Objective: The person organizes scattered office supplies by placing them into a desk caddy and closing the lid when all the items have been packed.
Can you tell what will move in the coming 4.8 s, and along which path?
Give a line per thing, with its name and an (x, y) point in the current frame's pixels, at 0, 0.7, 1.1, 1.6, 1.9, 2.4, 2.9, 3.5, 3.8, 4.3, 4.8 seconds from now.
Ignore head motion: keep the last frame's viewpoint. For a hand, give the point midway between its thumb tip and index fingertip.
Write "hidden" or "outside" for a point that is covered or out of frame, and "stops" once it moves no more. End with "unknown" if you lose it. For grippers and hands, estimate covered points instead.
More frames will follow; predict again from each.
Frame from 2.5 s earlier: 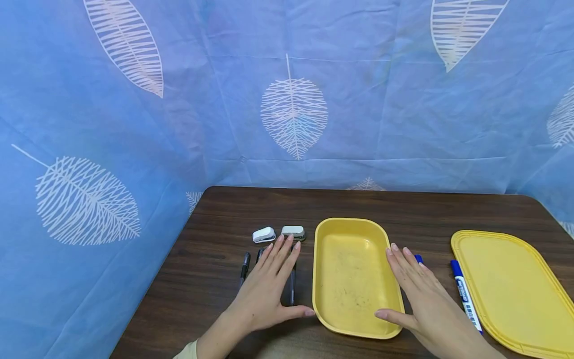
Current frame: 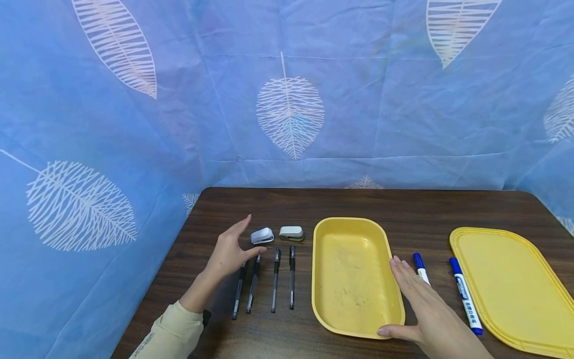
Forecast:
small white stapler: (262, 236) (262, 236) (262, 236) (262, 236) (262, 235) (262, 235) (262, 236) (259, 233) (258, 231) (263, 227) (277, 221)
left hand: (264, 232) (262, 234) (264, 233) (264, 236) (266, 236) (265, 237) (265, 239) (261, 237) (260, 234) (266, 229) (280, 225)

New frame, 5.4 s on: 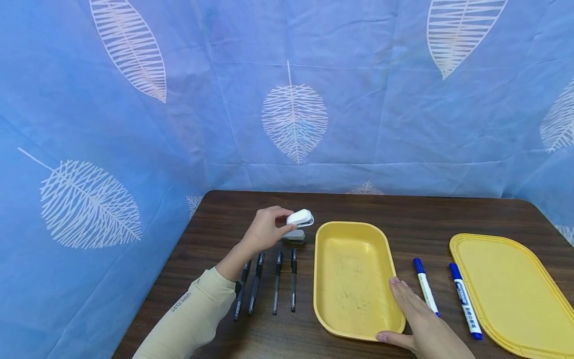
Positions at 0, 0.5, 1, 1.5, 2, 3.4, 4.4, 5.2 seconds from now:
small white stapler: (300, 219) (321, 219) (335, 222) (345, 230) (353, 234) (361, 244) stops
left hand: (303, 222) (324, 222) (338, 225) (348, 231) (356, 235) (365, 247) stops

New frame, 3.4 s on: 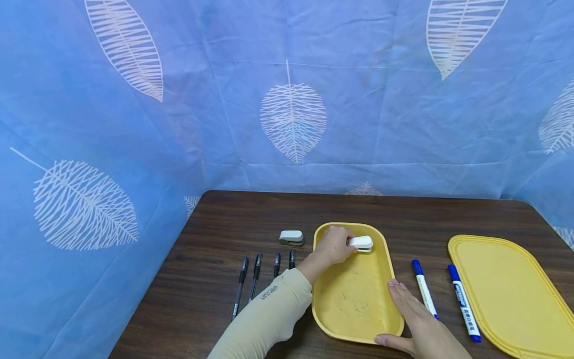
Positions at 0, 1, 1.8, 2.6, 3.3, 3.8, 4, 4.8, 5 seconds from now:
left hand: (364, 247) (363, 248) (363, 246) (361, 239) (363, 233) (363, 216) (361, 210) (339, 193) (328, 191)

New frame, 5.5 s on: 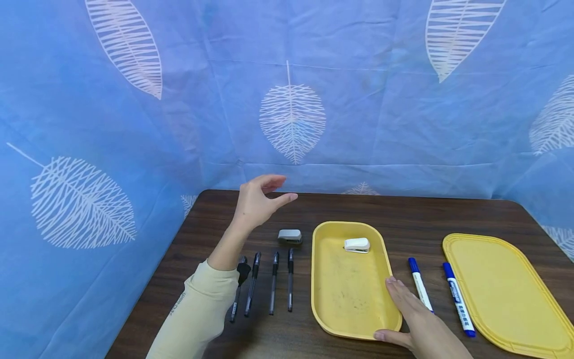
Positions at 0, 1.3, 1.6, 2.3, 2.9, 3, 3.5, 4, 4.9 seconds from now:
left hand: (299, 187) (286, 220) (287, 224) (290, 231) stops

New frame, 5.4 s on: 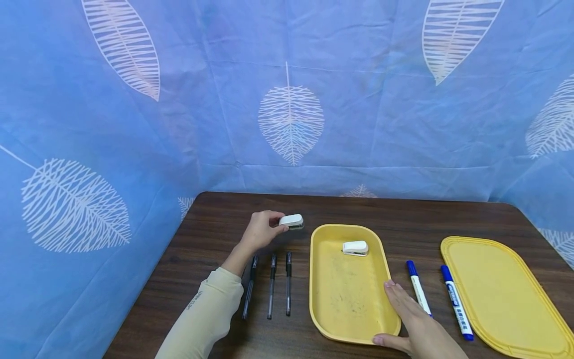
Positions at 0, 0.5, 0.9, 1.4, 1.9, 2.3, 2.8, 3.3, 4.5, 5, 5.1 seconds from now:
small white and grey stapler: (291, 222) (310, 218) (318, 222) (328, 229) (332, 236) (332, 236) (334, 242) (337, 249) stops
left hand: (294, 223) (311, 219) (319, 223) (329, 230) (334, 236) (334, 237) (337, 243) (339, 251) (332, 248) stops

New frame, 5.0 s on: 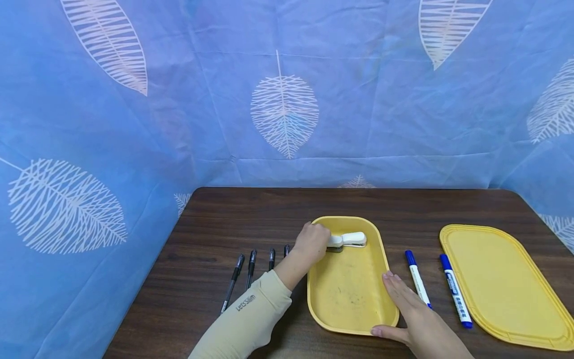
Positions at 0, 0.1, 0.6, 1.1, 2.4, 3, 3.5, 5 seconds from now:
left hand: (329, 240) (329, 240) (331, 242) (334, 237) (303, 211) (263, 209) (238, 220) (231, 269)

